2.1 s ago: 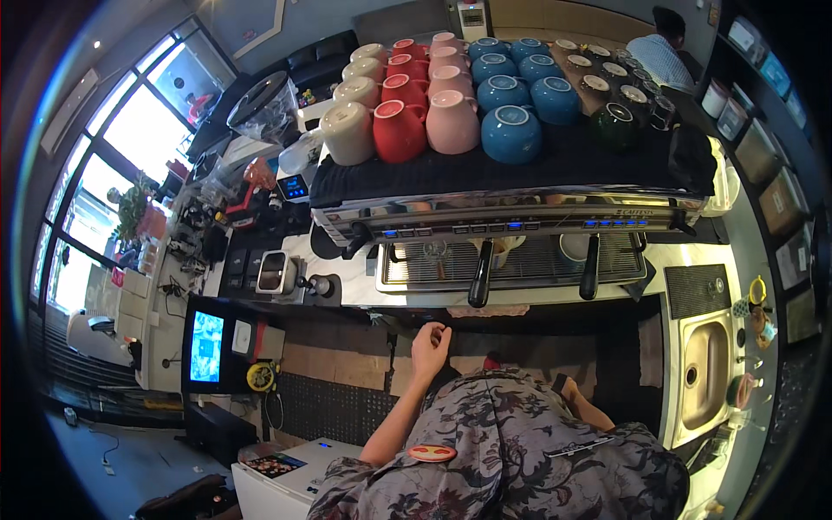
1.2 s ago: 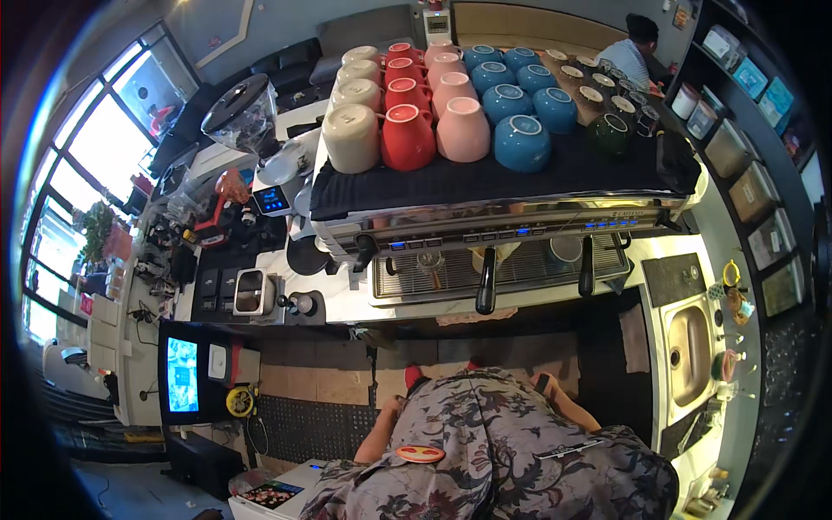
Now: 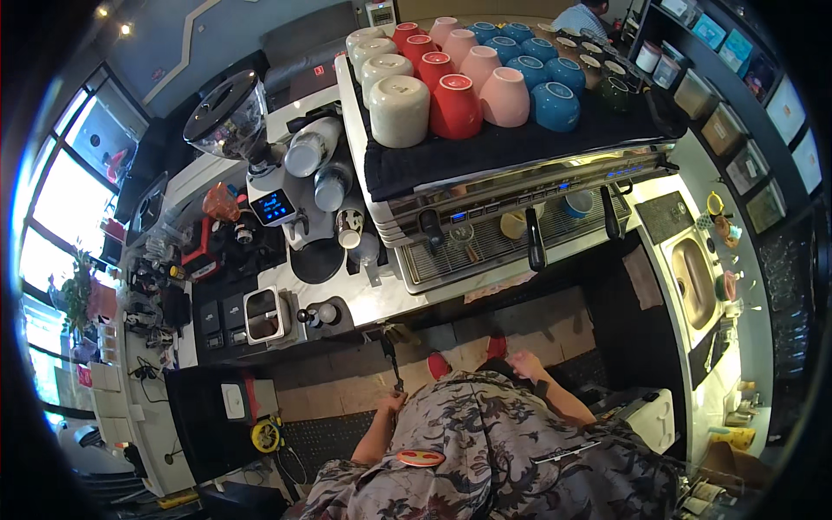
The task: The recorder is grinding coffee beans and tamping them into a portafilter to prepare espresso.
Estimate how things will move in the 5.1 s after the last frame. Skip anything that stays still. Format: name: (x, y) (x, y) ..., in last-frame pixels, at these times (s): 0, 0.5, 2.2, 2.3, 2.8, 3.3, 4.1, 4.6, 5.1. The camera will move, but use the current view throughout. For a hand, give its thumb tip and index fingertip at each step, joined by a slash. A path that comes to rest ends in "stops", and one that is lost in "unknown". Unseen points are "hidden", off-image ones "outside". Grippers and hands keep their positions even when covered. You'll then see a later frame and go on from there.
left hand: (408, 392)/(402, 395) (407, 368)/(403, 369) (467, 357)/(465, 353) (461, 352)/(459, 351) (461, 346)/(454, 347) (463, 359)/(457, 357) (448, 368)/(445, 369) (403, 385)/(399, 386) (407, 385)/(405, 381)
right hand: (507, 367)/(510, 365) (507, 365)/(512, 367) (443, 371)/(442, 365) (439, 372)/(442, 364) (442, 376)/(442, 369) (454, 365)/(456, 363) (492, 350)/(499, 352) (509, 368)/(509, 374) (499, 363)/(504, 364)

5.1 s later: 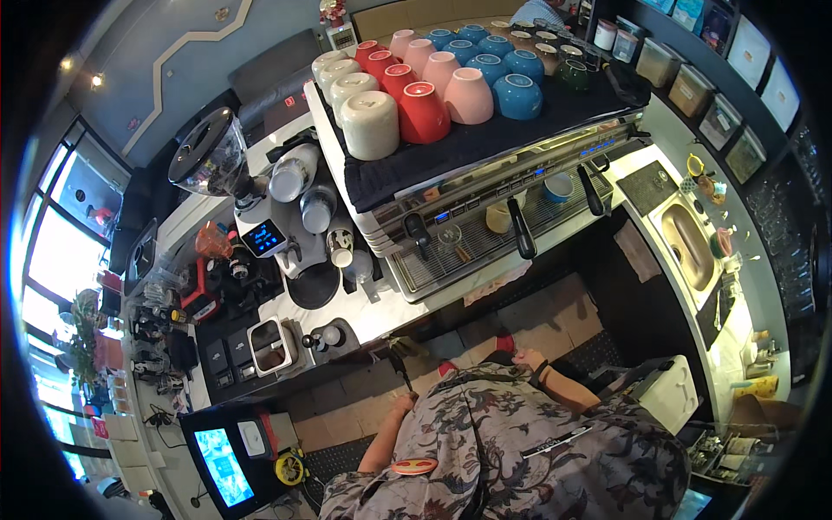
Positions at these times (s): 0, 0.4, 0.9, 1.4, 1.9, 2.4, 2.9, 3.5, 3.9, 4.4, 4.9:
right hand: (508, 359)/(514, 360) (507, 358)/(511, 359) (508, 359)/(513, 360) (506, 359)/(511, 359) (498, 356)/(504, 353) (507, 361)/(513, 361) (507, 362)/(512, 363) (522, 360)/(527, 360) (546, 372)/(551, 374) (573, 377)/(574, 380) (579, 396)/(579, 400)

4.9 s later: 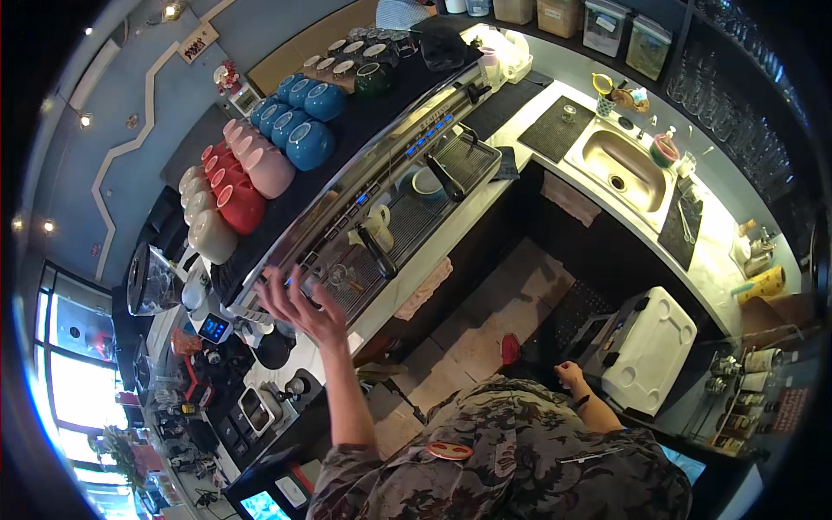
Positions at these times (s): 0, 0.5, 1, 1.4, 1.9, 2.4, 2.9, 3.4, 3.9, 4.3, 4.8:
left hand: (316, 283)/(294, 267) (312, 228)/(265, 216) (314, 231)/(265, 220) (303, 230)/(265, 221) (310, 295)/(304, 294) (418, 411)/(419, 415) (376, 392)/(376, 396) (388, 407)/(387, 410) (388, 409)/(389, 411) (386, 407)/(386, 412) (400, 390)/(399, 396)
right hand: (555, 366)/(558, 370) (537, 383)/(542, 382) (544, 388)/(549, 391) (545, 361)/(551, 362) (515, 289)/(519, 290) (491, 313)/(496, 313) (474, 349)/(481, 349) (465, 352)/(472, 352) (464, 355)/(470, 355) (459, 343)/(466, 342) (412, 262)/(424, 232)

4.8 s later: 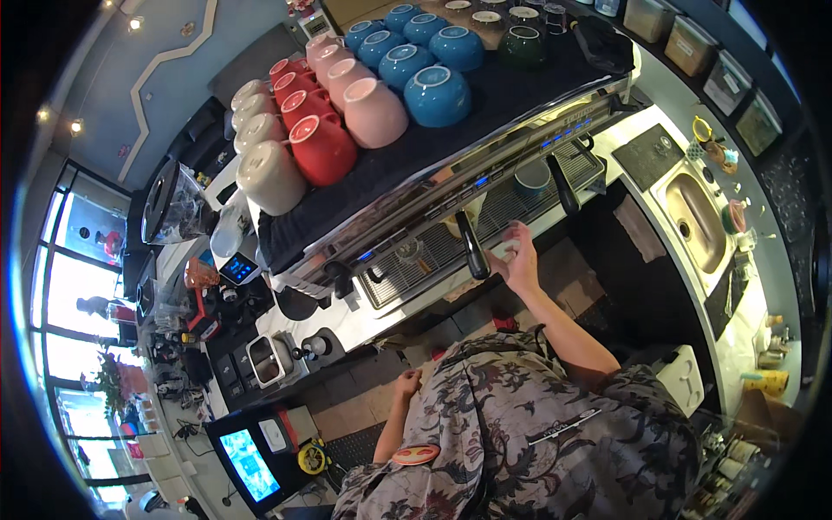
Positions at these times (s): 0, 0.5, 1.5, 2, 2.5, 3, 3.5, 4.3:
left hand: (421, 369)/(417, 374) (457, 355)/(453, 359) (464, 362)/(456, 365) stops
right hand: (488, 253)/(511, 224) (464, 249)/(485, 193) (466, 247)/(479, 192) (466, 254)/(477, 197) stops

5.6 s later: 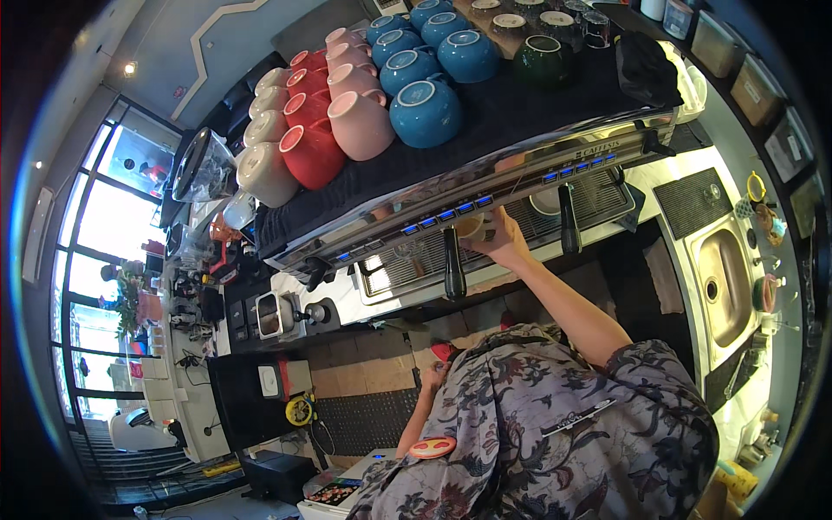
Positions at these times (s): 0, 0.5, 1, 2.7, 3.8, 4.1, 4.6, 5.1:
black-handled portafilter: (454, 264) (454, 264) (454, 264) hidden (528, 282) (527, 285) (521, 306) (482, 325)
cream ceramic mug: (476, 230) (485, 229) (501, 224) (504, 218) stops
left hand: (449, 362)/(444, 363) (451, 363)/(444, 365) (451, 361)/(444, 364) (478, 223)/(451, 173) (476, 203)/(458, 145) (485, 204)/(459, 147) (481, 205)/(462, 146) (467, 272)/(437, 221)
right hand: (465, 244)/(482, 205) (484, 244)/(501, 210) (508, 240)/(521, 211) (437, 265)/(438, 271) (533, 315)/(541, 322) (533, 319)/(546, 324) (537, 332)/(549, 338) (496, 343)/(512, 336)

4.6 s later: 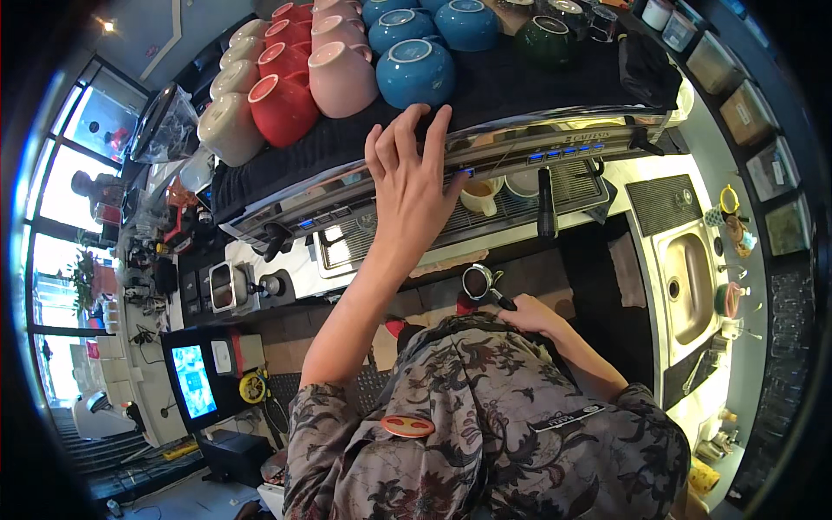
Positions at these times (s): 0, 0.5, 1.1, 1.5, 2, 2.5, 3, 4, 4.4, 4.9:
black-handled portafilter: (485, 287) (442, 305) (307, 314) (220, 275) (225, 284) (225, 287) (220, 277) (245, 303) (350, 342) (411, 362)
left hand: (460, 178)/(450, 113) (441, 247)/(417, 188) (220, 319)/(224, 320) (236, 301)/(240, 300) (239, 301)/(243, 300) (240, 301)/(244, 300) (240, 301)/(244, 301) (244, 323)/(253, 325) (330, 329)/(331, 322) (372, 326)/(370, 323)
right hand: (501, 315)/(512, 322) (458, 324)/(474, 318) (323, 333)/(335, 336) (232, 292)/(239, 286) (233, 294)/(238, 282) (234, 299)/(237, 285) (231, 293)/(232, 279) (257, 324)/(261, 326) (357, 361)/(366, 368) (415, 384)/(419, 391)

